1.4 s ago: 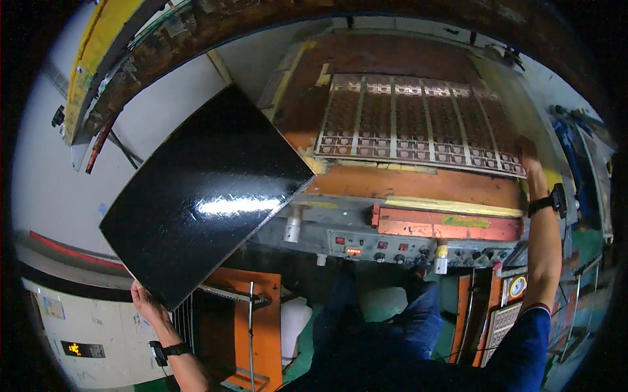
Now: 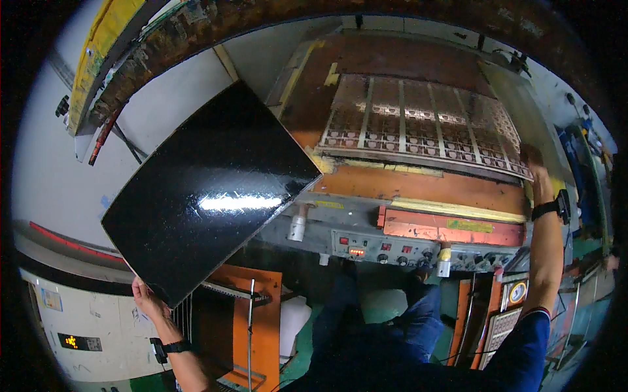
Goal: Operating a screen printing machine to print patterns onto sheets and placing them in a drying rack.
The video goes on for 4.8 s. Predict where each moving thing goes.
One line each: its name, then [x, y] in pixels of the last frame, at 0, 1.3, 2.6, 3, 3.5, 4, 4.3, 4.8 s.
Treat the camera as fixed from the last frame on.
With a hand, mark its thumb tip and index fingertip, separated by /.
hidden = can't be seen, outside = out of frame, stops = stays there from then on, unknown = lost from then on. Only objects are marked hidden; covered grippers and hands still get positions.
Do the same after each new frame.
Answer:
glossy black coated panel: [211, 192] [212, 192] [207, 195] [211, 192] [210, 190] [217, 211] [278, 234] [332, 287]
copper patterned circuit panel: [424, 122] [424, 124] [419, 126] [417, 123] [410, 124] [442, 139] stops
left hand: [140, 280]/[142, 276] [140, 280]/[143, 276] [139, 285]/[140, 280] [144, 283]/[145, 279] [143, 283]/[144, 279] [151, 288]/[153, 279] [160, 286]/[171, 265] [177, 335]/[183, 269]
right hand: [523, 149]/[520, 143] [526, 148]/[522, 143] [513, 145]/[512, 144] [376, 142]/[361, 131] [343, 154]/[325, 138] [385, 151]/[348, 150] [498, 244]/[450, 209] [538, 276]/[506, 251]

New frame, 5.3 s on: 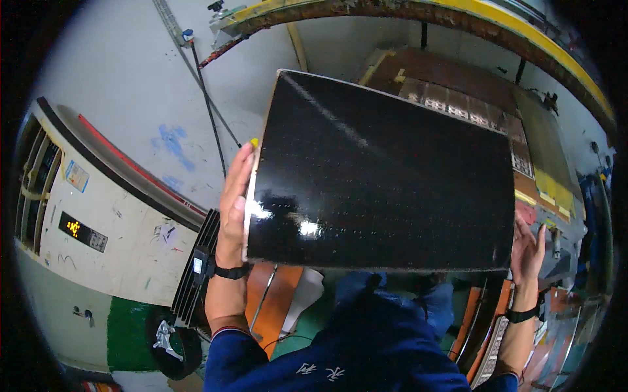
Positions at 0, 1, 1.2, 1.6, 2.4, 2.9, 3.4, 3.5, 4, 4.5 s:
glossy black coated panel: [385, 181] [451, 190] [459, 193] [457, 188] [370, 186] [240, 208] [198, 272] [204, 277] [199, 274] [207, 269]
left hand: [236, 202]/[251, 152] [276, 159]/[292, 152] [288, 155]/[303, 154] [318, 133]/[323, 141] [259, 172]/[266, 178] [175, 268]/[178, 256] [193, 344]/[173, 336] [198, 346]/[179, 340] [200, 351]/[184, 349] [203, 348]/[188, 343]
right hand: [547, 223]/[517, 209] [562, 260]/[543, 228] [566, 263]/[546, 232] [573, 235]/[551, 218] [542, 174]/[520, 166] [416, 112]/[395, 108] [266, 202]/[246, 185] [264, 213]/[243, 197] [245, 213]/[222, 199] [257, 215]/[239, 202]

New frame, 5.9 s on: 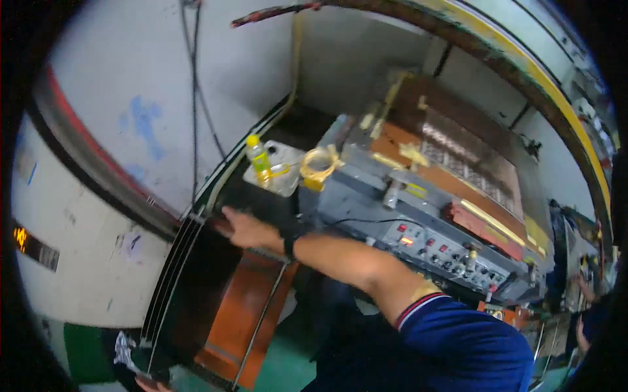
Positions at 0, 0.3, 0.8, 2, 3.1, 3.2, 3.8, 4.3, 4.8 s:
glossy black coated panel: [191, 299] [158, 314] [156, 317] [474, 269] stops
yellow-edged printing screen frame: [510, 69] [510, 69] [510, 69] [510, 69] [593, 160] [592, 156] [545, 158] [503, 160] [517, 187]
left hand: [154, 357]/[135, 351] [146, 389]/[139, 376] [150, 374]/[146, 362] [197, 300]/[183, 286] unknown
right hand: [225, 230]/[225, 209] [237, 232]/[227, 203] [238, 234]/[228, 208] [316, 244]/[296, 219] unknown

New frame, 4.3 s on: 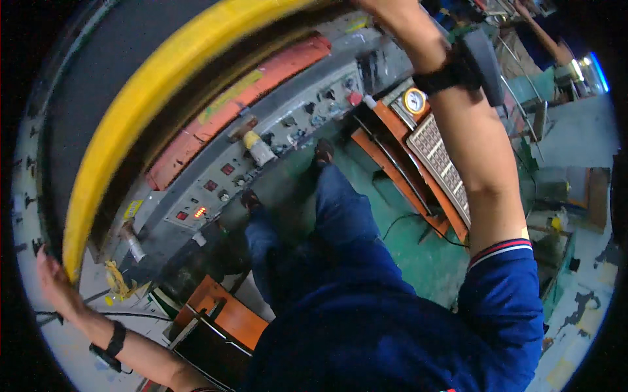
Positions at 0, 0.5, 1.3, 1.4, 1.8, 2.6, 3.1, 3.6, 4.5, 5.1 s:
yellow-edged printing screen frame: [123, 69] [173, 53] [161, 54] [160, 52] [160, 58] [150, 67] [156, 60] [146, 59] [138, 71] [141, 70]
left hand: [41, 259]/[41, 245] [85, 233]/[91, 231] [80, 234]/[88, 231] [80, 234]/[88, 231] [81, 234]/[87, 231] [77, 241]/[84, 234] [76, 243]/[82, 235] stops
right hand: outside [330, 7]/[348, 22] [335, 7]/[356, 22] [337, 7]/[357, 22] [341, 7]/[360, 22] [345, 3]/[366, 21] [350, 4]/[367, 20] [339, 23]/[351, 30] [301, 45]/[318, 50] [301, 46]/[311, 50]

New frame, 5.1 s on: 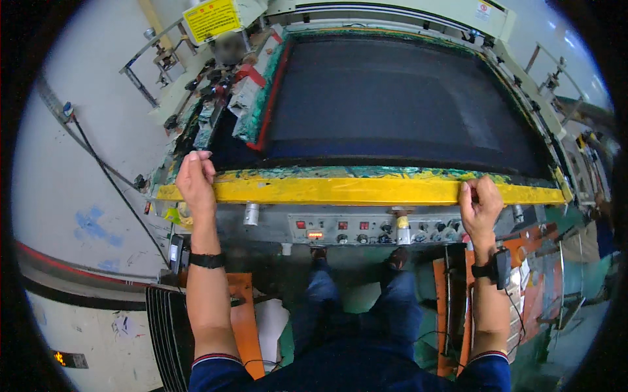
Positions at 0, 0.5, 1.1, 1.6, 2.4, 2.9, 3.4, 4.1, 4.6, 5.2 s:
yellow-edged printing screen frame: [368, 108] [366, 109] [361, 107] [362, 105] [307, 117] [298, 119] [342, 107] [424, 122] [430, 121] outside
left hand: [192, 153]/[208, 155] [192, 153]/[208, 155] [190, 152]/[206, 154] [191, 152]/[207, 154] [196, 151]/[212, 154] [202, 152]/[215, 154] [191, 157]/[205, 157] [190, 153]/[203, 153] [194, 152]/[206, 152] [270, 176]/[271, 175]
right hand: [467, 183]/[471, 190] [468, 183]/[471, 189] [468, 182]/[473, 189] [469, 182]/[472, 189] [471, 180]/[473, 186] [472, 187]/[473, 189] [436, 213]/[436, 198] [433, 217]/[436, 202] [431, 223]/[434, 205] [445, 244]/[446, 230]

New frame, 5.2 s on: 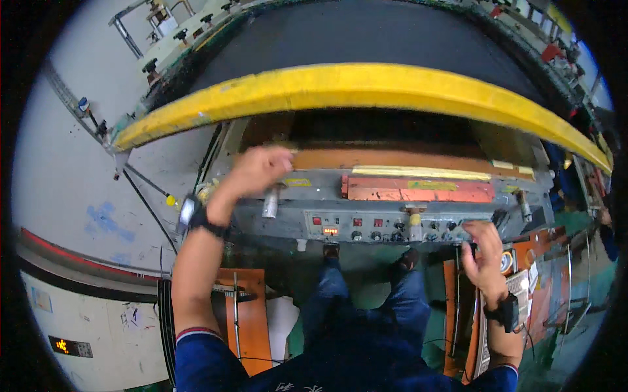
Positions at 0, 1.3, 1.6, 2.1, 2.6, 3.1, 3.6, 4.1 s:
copper patterned circuit panel: [383, 129] [381, 112] [401, 153] [454, 216] [394, 110] [386, 103] [383, 105] [390, 104]
left hand: [284, 168]/[284, 168] [235, 123]/[242, 123] [222, 170]/[231, 164] [167, 179]/[184, 159] [253, 101]/[261, 90] [290, 116]/[293, 99] [291, 117]/[292, 98] [298, 115]/[298, 94]
right hand: [465, 244]/[467, 229] [502, 103]/[479, 99] [547, 180]/[518, 156] [548, 235]/[557, 201] [520, 133]/[507, 134] [494, 109]/[489, 109] [495, 112]/[490, 111] [497, 117]/[494, 114]

